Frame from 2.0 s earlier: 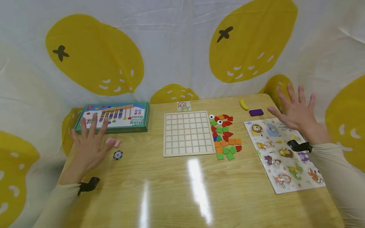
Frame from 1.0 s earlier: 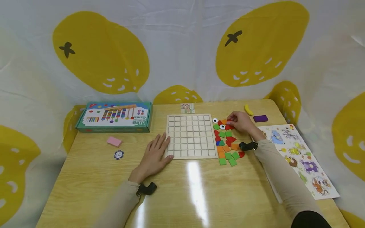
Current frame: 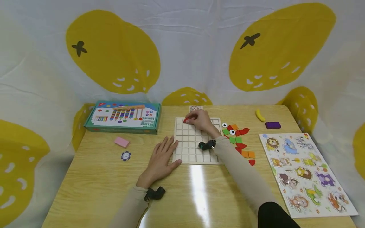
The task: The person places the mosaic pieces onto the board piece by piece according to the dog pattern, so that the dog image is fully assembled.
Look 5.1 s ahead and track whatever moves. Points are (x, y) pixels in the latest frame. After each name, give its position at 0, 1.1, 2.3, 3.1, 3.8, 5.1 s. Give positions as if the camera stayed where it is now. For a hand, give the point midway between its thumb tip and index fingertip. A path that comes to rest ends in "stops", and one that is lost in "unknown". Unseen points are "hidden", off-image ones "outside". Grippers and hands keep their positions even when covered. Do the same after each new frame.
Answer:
orange square tile: (234, 127) (233, 124) (193, 121) stops
red quarter-circle tile: hidden hidden hidden hidden (231, 123) (199, 122)
right hand: (185, 119) (228, 122) (193, 118) (202, 116) (228, 122) (206, 118)

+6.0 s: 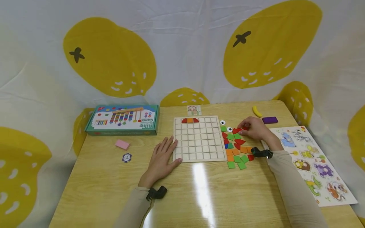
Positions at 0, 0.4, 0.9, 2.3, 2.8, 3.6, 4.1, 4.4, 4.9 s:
red quarter-circle tile: (246, 127) (236, 121) (184, 121) (178, 127) stops
green square tile: hidden hidden hidden (235, 131) (236, 131) (178, 132) stops
right hand: (240, 131) (238, 122) (186, 121) (239, 135) (236, 130) (177, 133) (178, 132) (178, 133) (202, 125)

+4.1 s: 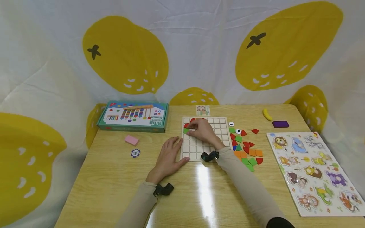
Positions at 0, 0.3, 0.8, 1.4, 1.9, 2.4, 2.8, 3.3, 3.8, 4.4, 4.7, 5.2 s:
red quarter-circle tile: (244, 133) (244, 133) hidden hidden (248, 135) (213, 129) (187, 136) stops
round white eye tile: (232, 124) (232, 124) (232, 124) (232, 124) (232, 124) (232, 124) (232, 124) (232, 124) (232, 124) (232, 124) (220, 120) (195, 124)
right hand: (186, 132) (186, 132) (211, 126) (244, 134) (248, 137) (215, 128) (188, 136) (186, 136) (226, 124) (232, 124) (222, 119) (195, 123)

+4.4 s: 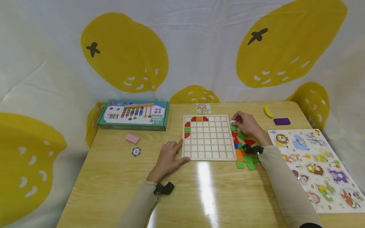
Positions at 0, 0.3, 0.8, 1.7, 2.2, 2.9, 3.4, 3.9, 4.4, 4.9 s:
round white eye tile: (233, 122) (221, 118) (195, 122) stops
round white eye tile: (240, 128) (240, 128) (240, 128) (240, 128) (240, 129) (221, 120) (206, 120) (206, 124) stops
right hand: (233, 122) (223, 117) (195, 122) (202, 120) (239, 127) (221, 121) (205, 122) (206, 124) (206, 124) (248, 128)

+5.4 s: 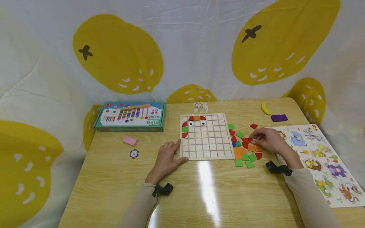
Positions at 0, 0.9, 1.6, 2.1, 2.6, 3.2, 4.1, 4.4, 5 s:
red triangle tile: (250, 140) (221, 118) (196, 124) stops
right hand: (252, 141) (221, 120) (196, 125) (196, 124) (196, 124) (203, 124) (204, 122) (234, 117) (253, 126)

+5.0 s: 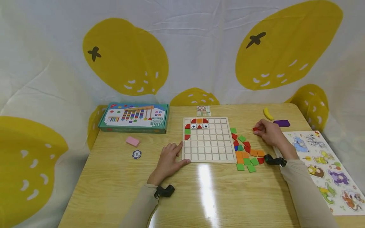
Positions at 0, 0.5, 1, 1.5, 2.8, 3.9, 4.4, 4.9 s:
red quarter-circle tile: (255, 129) (212, 127) (206, 131) (206, 131) (206, 131) (206, 131) (206, 131) hidden
red quarter-circle tile: (234, 137) hidden hidden hidden (207, 136) stops
small red tile: (236, 143) hidden hidden hidden hidden (235, 136) (232, 128) (200, 128)
right hand: (256, 130) (213, 128) (207, 133) (226, 132) (208, 136) (233, 138) (231, 130) (199, 127)

